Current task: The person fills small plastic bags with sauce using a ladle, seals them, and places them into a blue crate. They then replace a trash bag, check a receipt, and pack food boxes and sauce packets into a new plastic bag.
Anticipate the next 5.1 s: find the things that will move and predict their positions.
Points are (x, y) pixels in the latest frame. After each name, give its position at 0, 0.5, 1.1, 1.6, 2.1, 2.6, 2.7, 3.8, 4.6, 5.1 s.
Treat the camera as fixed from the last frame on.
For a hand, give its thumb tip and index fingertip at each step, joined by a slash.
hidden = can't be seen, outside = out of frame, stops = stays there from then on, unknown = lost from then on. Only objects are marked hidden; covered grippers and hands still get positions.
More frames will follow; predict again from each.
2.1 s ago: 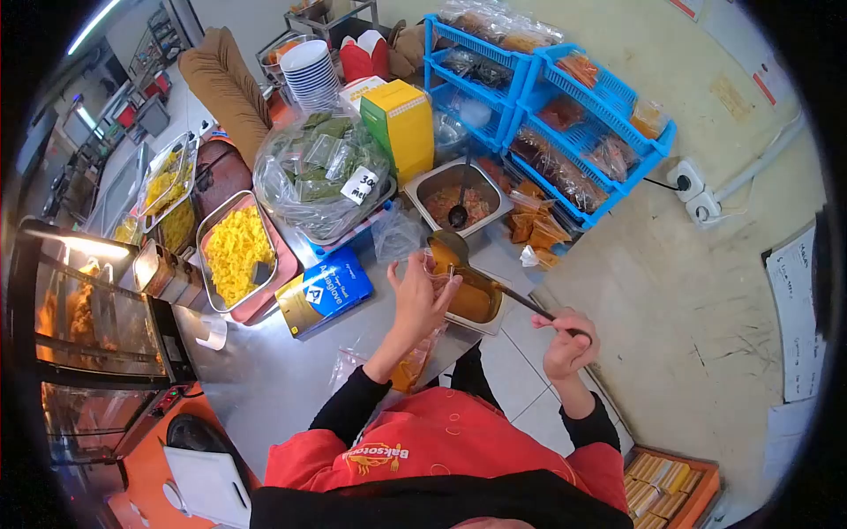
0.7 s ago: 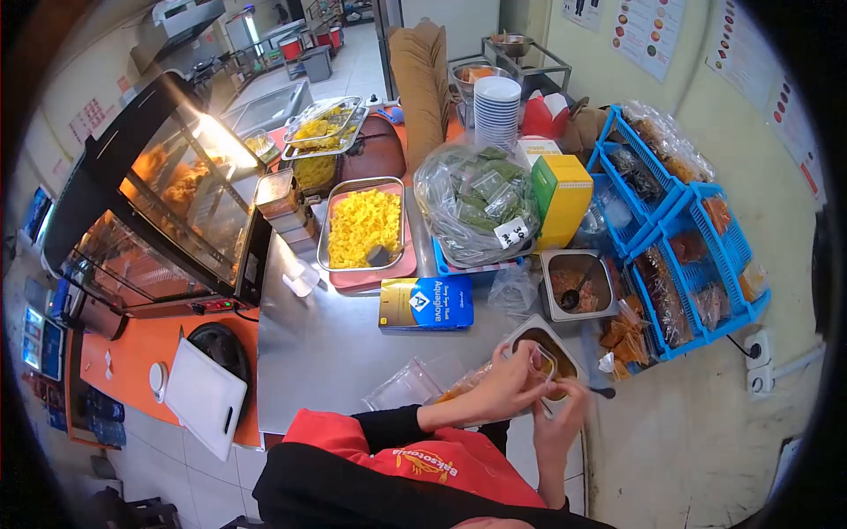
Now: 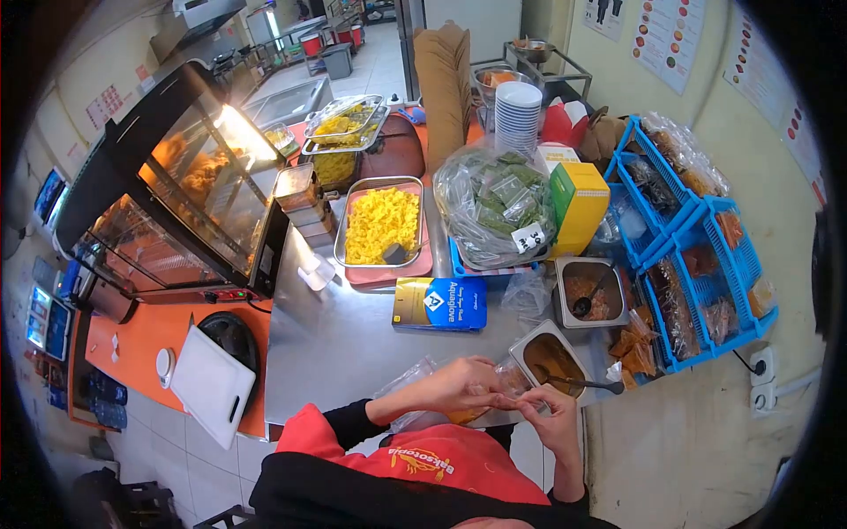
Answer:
dark long-handled sauce ladle: (578, 382) (578, 382) (578, 382) (578, 382) (578, 382) (578, 382) (578, 382) (578, 382) (602, 383) (586, 375)
small clear zip bag: (513, 389) (456, 435) (460, 407) stops
small clear zip bag: hidden hidden (451, 372) (446, 368) (460, 370) (461, 360) (464, 350) (487, 407) (503, 394) (496, 380)
left hand: (494, 400)/(499, 395) (449, 429)/(454, 426) (451, 373)/(449, 364) (448, 353)/(445, 347) (463, 361)/(459, 368) (465, 358)/(462, 361) (469, 360)/(467, 361) (478, 391)/(478, 390) (501, 398)/(509, 399) (499, 395)/(502, 380)
right hand: (522, 404)/(524, 399) (476, 441)/(478, 436) (482, 410)/(492, 403) (472, 364)/(473, 360) (464, 371)/(464, 368) (470, 365)/(474, 359) (471, 364)/(474, 358) (496, 393)/(495, 396) (614, 389)/(606, 383) (600, 396)/(582, 393)

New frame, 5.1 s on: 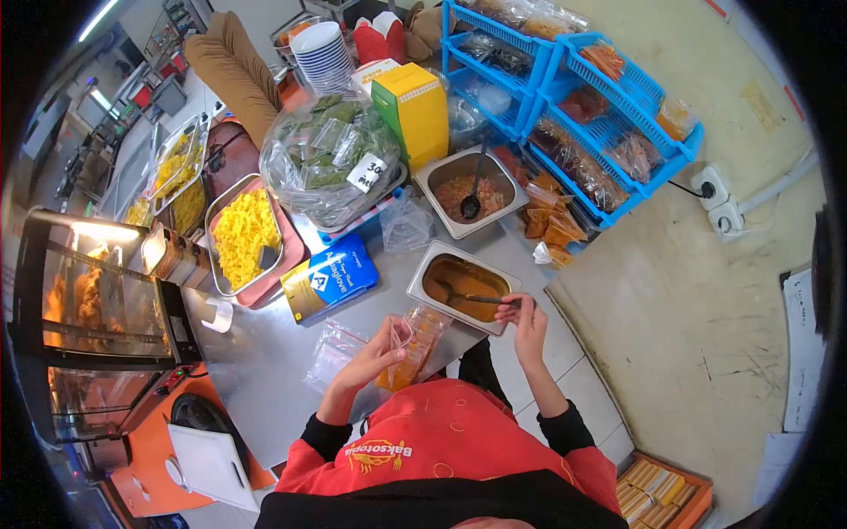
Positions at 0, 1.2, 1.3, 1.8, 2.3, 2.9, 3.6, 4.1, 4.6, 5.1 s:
dark long-handled sauce ladle: (476, 298) (519, 256) (515, 258) (516, 272) (498, 304) (507, 274) (499, 287) (495, 294) stops
small clear zip bag: (398, 336) (444, 269) (443, 269) (441, 268) (438, 266) (434, 266) (463, 305) (422, 352) (410, 399) (394, 374)
left hand: (407, 352)/(408, 331) (466, 279)/(434, 244) (466, 277)/(434, 243) (463, 276)/(433, 246) (459, 273)/(428, 248) (456, 273)/(425, 249) (488, 318)/(465, 296) (410, 347)/(411, 350) (406, 401)/(408, 401) (380, 359)/(380, 354)
right hand: (527, 296)/(506, 300) (614, 282)/(587, 277) (615, 286)/(585, 281) (616, 310)/(581, 300) (548, 386)/(536, 347) (595, 315)/(561, 304) (486, 327)/(502, 309) (449, 343)/(448, 340) (417, 401)/(417, 394) (407, 365)/(418, 367)

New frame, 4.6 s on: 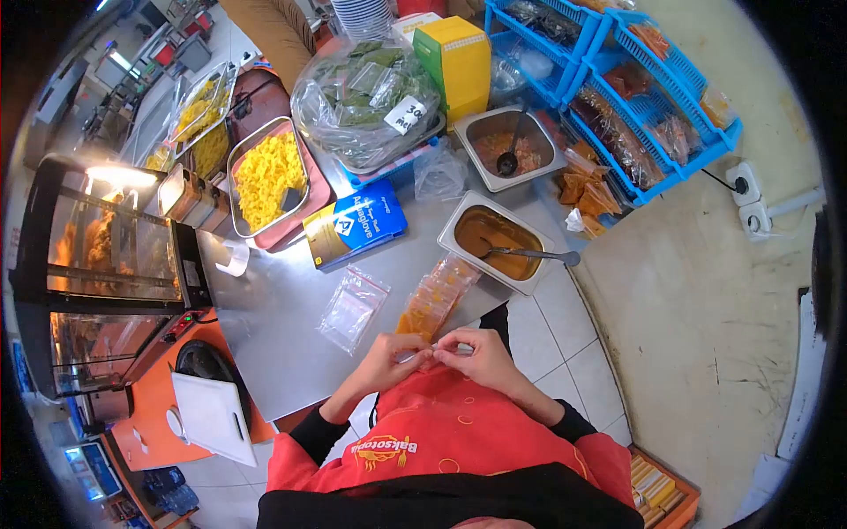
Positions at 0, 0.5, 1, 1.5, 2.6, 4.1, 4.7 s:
small clear zip bag: (431, 353) (415, 327) (411, 325) (411, 328) (430, 305) (459, 183) (706, 100)
bunch of orange sauce packets: (438, 294) (438, 294) (438, 294) (438, 294) (438, 274) (743, 111) (716, 110)
left hand: (427, 355)/(429, 355) (401, 309)/(402, 305) (406, 310)/(409, 304) (414, 298)/(416, 293) (443, 263)/(440, 246) (476, 159)/(480, 152) (720, 82)/(714, 89)
right hand: (440, 356)/(440, 348) (430, 319)/(440, 322) (430, 319)/(437, 309) (432, 315)/(438, 312) (451, 295)/(460, 293) (762, 114)/(763, 107) (721, 100)/(722, 105)

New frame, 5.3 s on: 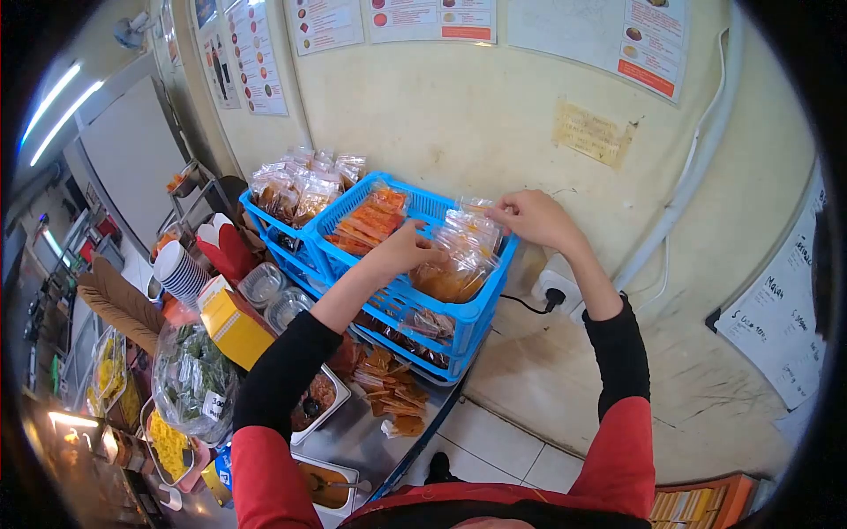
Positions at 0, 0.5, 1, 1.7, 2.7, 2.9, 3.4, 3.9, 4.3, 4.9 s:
pack of empty zip bags: (259, 525) (259, 525) (259, 525) (259, 525) outside outside (273, 526) outside outside outside
left hand: (444, 251)/(435, 241) (450, 257)/(428, 221) (468, 226)/(469, 231) (233, 528)/(212, 516) outside/(232, 513) outside/(237, 512) outside/(243, 523) outside (255, 516)/(247, 507) (246, 516)/(244, 514)
right hand: (492, 218)/(501, 219) (492, 239)/(506, 238) (508, 208)/(510, 202) outside (259, 527)/(258, 522) (264, 527)/(266, 523) (272, 520)/(281, 518) (274, 503)/(279, 497) (271, 508)/(273, 503) (262, 524)/(262, 518)

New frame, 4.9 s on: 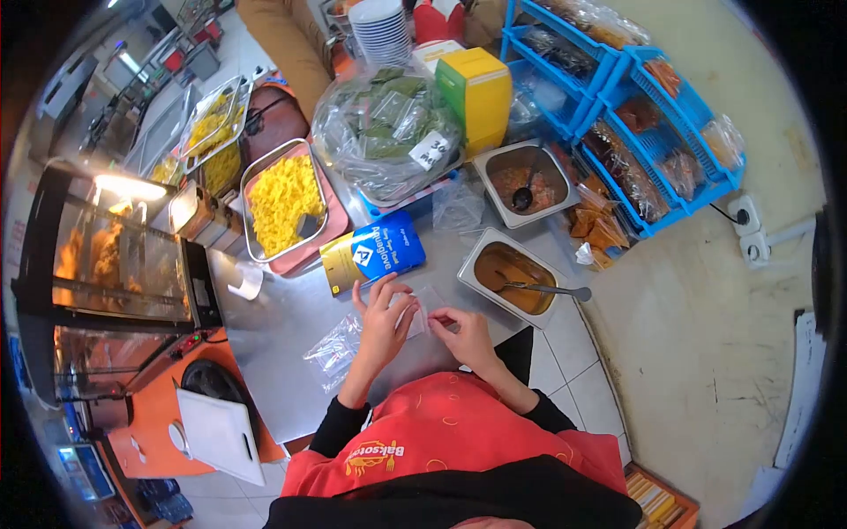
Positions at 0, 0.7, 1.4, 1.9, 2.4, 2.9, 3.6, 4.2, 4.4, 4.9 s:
dark long-handled sauce ladle: (543, 288) (543, 288) (543, 288) (543, 288) (543, 288) (543, 288) (531, 285) (559, 283) (579, 275) (589, 278)
small clear zip bag: (422, 315) (429, 332) (427, 323) (421, 313) (430, 349) (469, 384) (434, 321) (455, 289) (486, 269) (501, 268)
left hand: (414, 309)/(414, 305) (433, 329)/(428, 338) (427, 325)/(424, 331) (406, 314)/(401, 319) (424, 341)/(424, 342) (480, 393)/(480, 374) (428, 339)/(442, 319) (475, 300)/(457, 266) (497, 282)/(476, 248) (523, 278)/(501, 243)
right hand: (432, 323)/(432, 315) (437, 339)/(438, 335) (431, 335)/(436, 328) (442, 307)/(449, 309) (449, 341)/(447, 335) (471, 397)/(468, 382) (582, 287)/(560, 286) (613, 308)/(597, 301) (639, 304)/(622, 295) (656, 314)/(632, 301)

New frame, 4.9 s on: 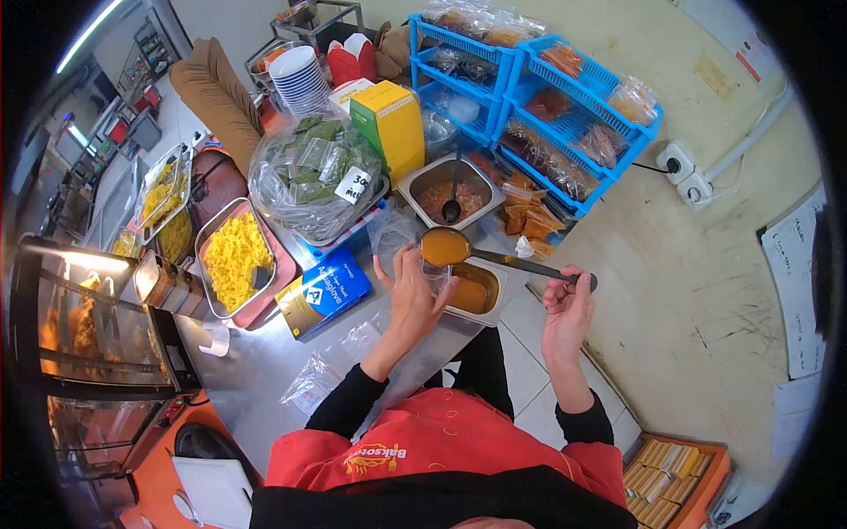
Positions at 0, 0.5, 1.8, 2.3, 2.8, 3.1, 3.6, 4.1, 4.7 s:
dark long-handled sauce ladle: (506, 259) (505, 268) (501, 267) (481, 286) stops
small clear zip bag: (431, 275) (431, 277) (427, 276) (426, 275) (440, 313) (439, 329) (441, 366) (444, 335) (451, 332)
small clear zip bag: (360, 341) (360, 341) (360, 341) (360, 341) (360, 341) (360, 341) (360, 341) (367, 333) (382, 337)
left hand: (455, 279)/(426, 251) (451, 279)/(422, 253) (448, 276)/(417, 253) (447, 285)/(415, 265) (423, 298)/(427, 304) (430, 327)/(431, 326) (431, 362)/(433, 363) (390, 325)/(379, 312) (381, 332)/(381, 328)
right hand: (591, 276)/(564, 271) (592, 292)/(565, 283) (580, 289)/(551, 283) (510, 300)/(528, 281) (463, 297)/(461, 295) (453, 326)/(454, 323) (453, 367)/(457, 364) (462, 337)/(466, 335) (400, 327)/(401, 323)

